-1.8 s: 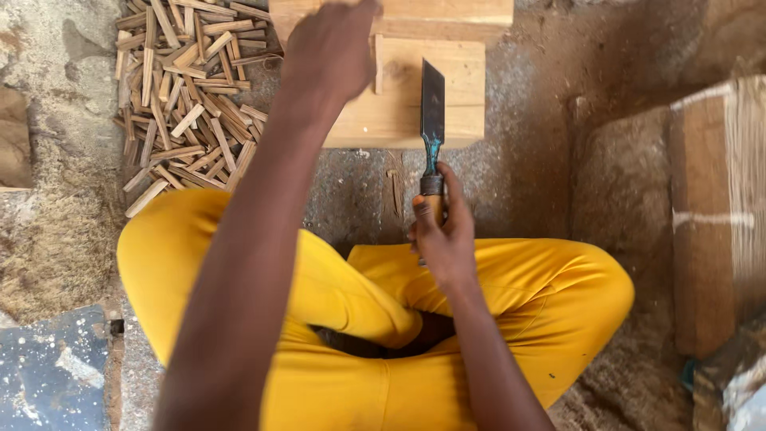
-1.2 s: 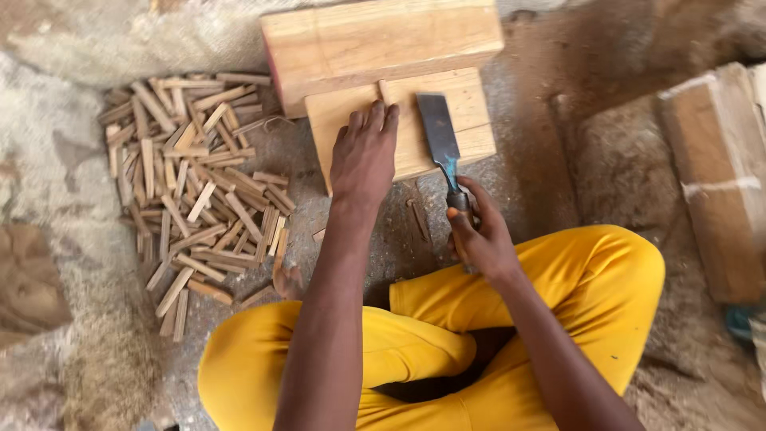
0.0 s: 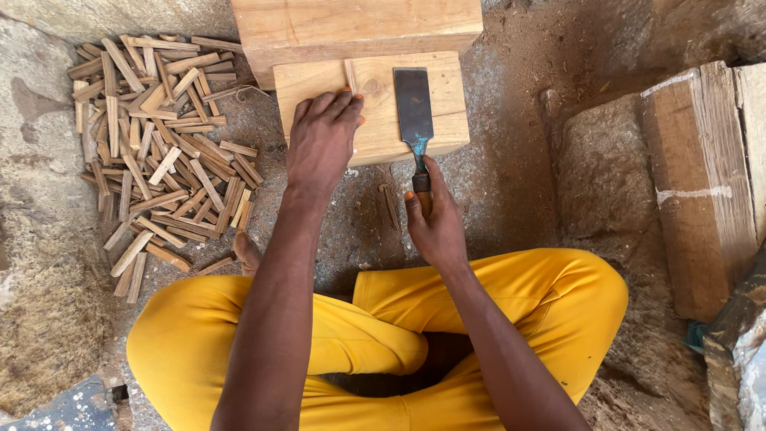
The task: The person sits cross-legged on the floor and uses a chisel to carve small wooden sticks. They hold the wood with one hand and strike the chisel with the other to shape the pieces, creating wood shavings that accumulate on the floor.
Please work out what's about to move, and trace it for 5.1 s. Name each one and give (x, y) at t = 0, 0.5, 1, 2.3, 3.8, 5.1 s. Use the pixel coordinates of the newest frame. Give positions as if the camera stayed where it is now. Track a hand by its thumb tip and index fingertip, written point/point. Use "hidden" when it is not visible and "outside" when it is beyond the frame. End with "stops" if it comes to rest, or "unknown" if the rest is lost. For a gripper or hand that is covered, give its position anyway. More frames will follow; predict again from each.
wide chisel with wooden handle: (419, 146) (422, 154) (403, 191) (392, 192) (390, 188) (380, 152)
small wooden stick: (352, 84) (370, 79) (371, 75) (371, 81) stops
left hand: (360, 118)/(357, 99) (367, 113)/(371, 104) (349, 132)/(372, 102) (354, 124)/(373, 102) (354, 124)/(371, 104) (447, 182)/(461, 186)
right hand: (408, 192)/(428, 153) (419, 206)/(429, 173) (405, 253)/(413, 209) (394, 250)/(403, 208) (391, 246)/(402, 207) (392, 239)/(399, 205)

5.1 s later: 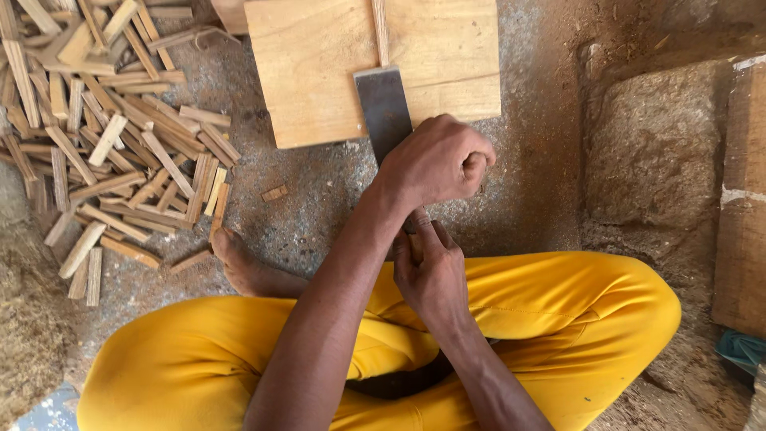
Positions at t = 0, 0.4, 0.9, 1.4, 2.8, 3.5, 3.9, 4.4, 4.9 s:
wide chisel with wooden handle: (389, 129) (392, 133) (390, 129) (391, 128) (391, 121) (386, 100) (387, 109) (389, 105) (386, 112)
left hand: (468, 165)/(484, 170) (473, 163)/(481, 179) (469, 170)/(467, 187) (475, 162)/(467, 174) (481, 151)/(470, 166) (489, 119)/(474, 135) (485, 124)/(472, 141) (492, 114)/(475, 129) (473, 133)/(469, 148)
right hand: (403, 239)/(412, 199) (408, 244)/(416, 204) (406, 240)/(413, 204) (406, 235)/(415, 197) (407, 229)/(415, 192) (409, 214)/(413, 175) (410, 220)/(415, 183) (410, 214)/(417, 171) (410, 227)/(415, 187)

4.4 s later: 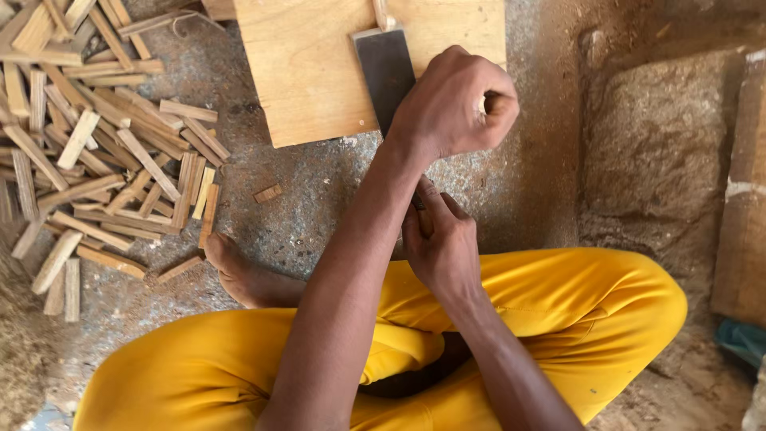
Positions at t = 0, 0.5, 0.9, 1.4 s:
wide chisel with wooden handle: (389, 93) (389, 102) (421, 187) (459, 123)
left hand: (496, 103)/(479, 120) (478, 124)/(474, 140) (424, 126)/(435, 120) outside
right hand: (412, 210)/(419, 165) (414, 225)/(420, 183) (416, 232)/(430, 194) (456, 187)/(453, 158)

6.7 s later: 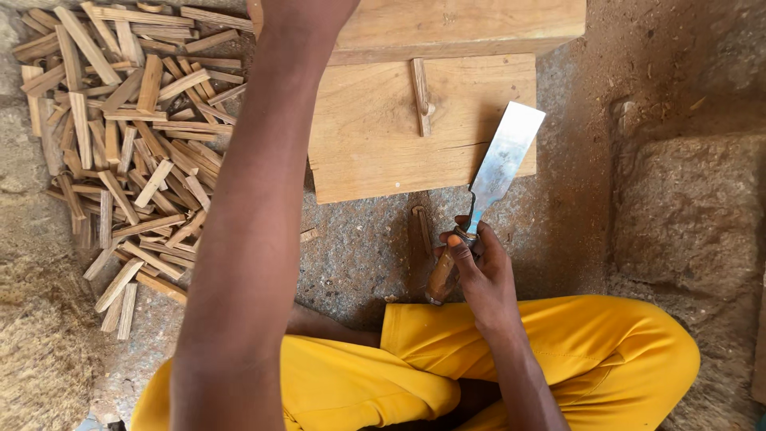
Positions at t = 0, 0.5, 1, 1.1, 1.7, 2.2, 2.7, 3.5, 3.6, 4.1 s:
wide chisel with wooden handle: (482, 201) (480, 196) (481, 201) (482, 204) (426, 167) (414, 120) (543, 221) (451, 217) (451, 217) (434, 210)
small wooden stick: (420, 97) (420, 97) (420, 97) (420, 97) (420, 97) (420, 97) (417, 87) (406, 91) (409, 90) (411, 82)
right hand: (453, 238)/(454, 224) (450, 237)/(451, 220) (460, 240)/(480, 212) (459, 250)/(484, 216) (432, 275)/(433, 255) (427, 237)/(429, 231) (504, 295)/(515, 230) (448, 287)/(464, 247) (446, 288)/(461, 248) (427, 273)/(444, 232)

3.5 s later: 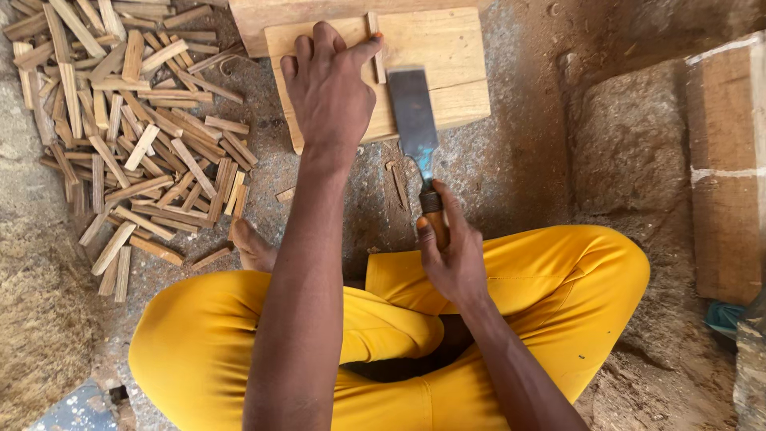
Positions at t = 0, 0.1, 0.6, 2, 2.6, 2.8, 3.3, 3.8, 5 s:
wide chisel with wooden handle: (424, 158) (424, 157) (406, 147) (432, 145) (408, 148) (390, 92) (369, 41) (458, 129) (478, 118)
left hand: (352, 79)/(373, 42) (355, 79)/(374, 42) (391, 85)/(414, 51) (331, 74)/(345, 33) (375, 90)/(387, 91) (394, 124)/(399, 127) (378, 95)/(388, 73) (384, 96)/(373, 59) (394, 98)/(402, 74)
right hand: (426, 222)/(438, 185) (424, 222)/(435, 185) (404, 205)/(416, 167) (431, 212)/(443, 177) (408, 213)/(416, 172) (408, 209)/(415, 171) (396, 166)/(400, 134) (448, 187)/(461, 155) (464, 171)/(482, 143)

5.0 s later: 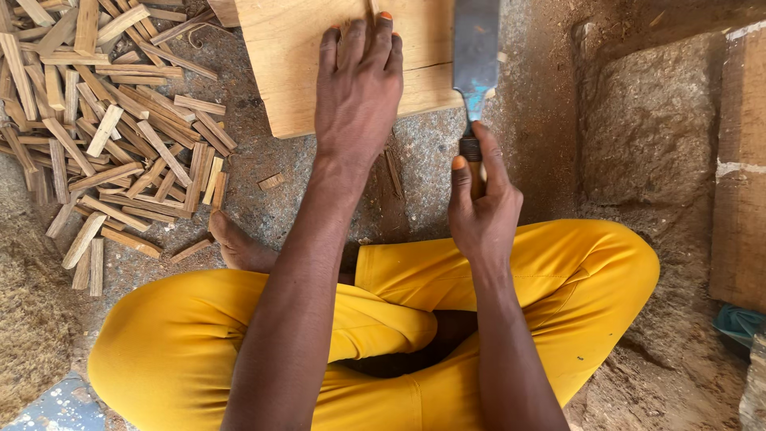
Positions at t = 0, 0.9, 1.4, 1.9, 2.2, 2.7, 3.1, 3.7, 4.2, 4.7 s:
wide chisel with wooden handle: (474, 96) (441, 137) (422, 158) (405, 155) (406, 156) (406, 155) (405, 153) (388, 99) (371, 46) (370, 59)
small wooden stick: (369, 14) (364, 12) (375, 28) (374, 34) (376, 35) (376, 35) (375, 35) (376, 22) hidden hidden
left hand: (381, 70)/(390, 41) (362, 59)/(380, 32) (351, 74)/outside (355, 75)/(369, 4) (357, 77)/(369, 7) (357, 72)/(366, 1) (356, 71)/outside (461, 128)/(500, 91) (457, 61)/(487, 39) (448, 73)/(466, 54)
right hand: (457, 156)/(478, 124) (432, 205)/(449, 162) (418, 226)/(432, 183) (408, 230)/(418, 185) (409, 230)/(419, 183) (409, 226)/(420, 178) (409, 221)/(420, 177) (405, 208)/(419, 167) (387, 168)/(405, 118) (380, 149)/(391, 128)

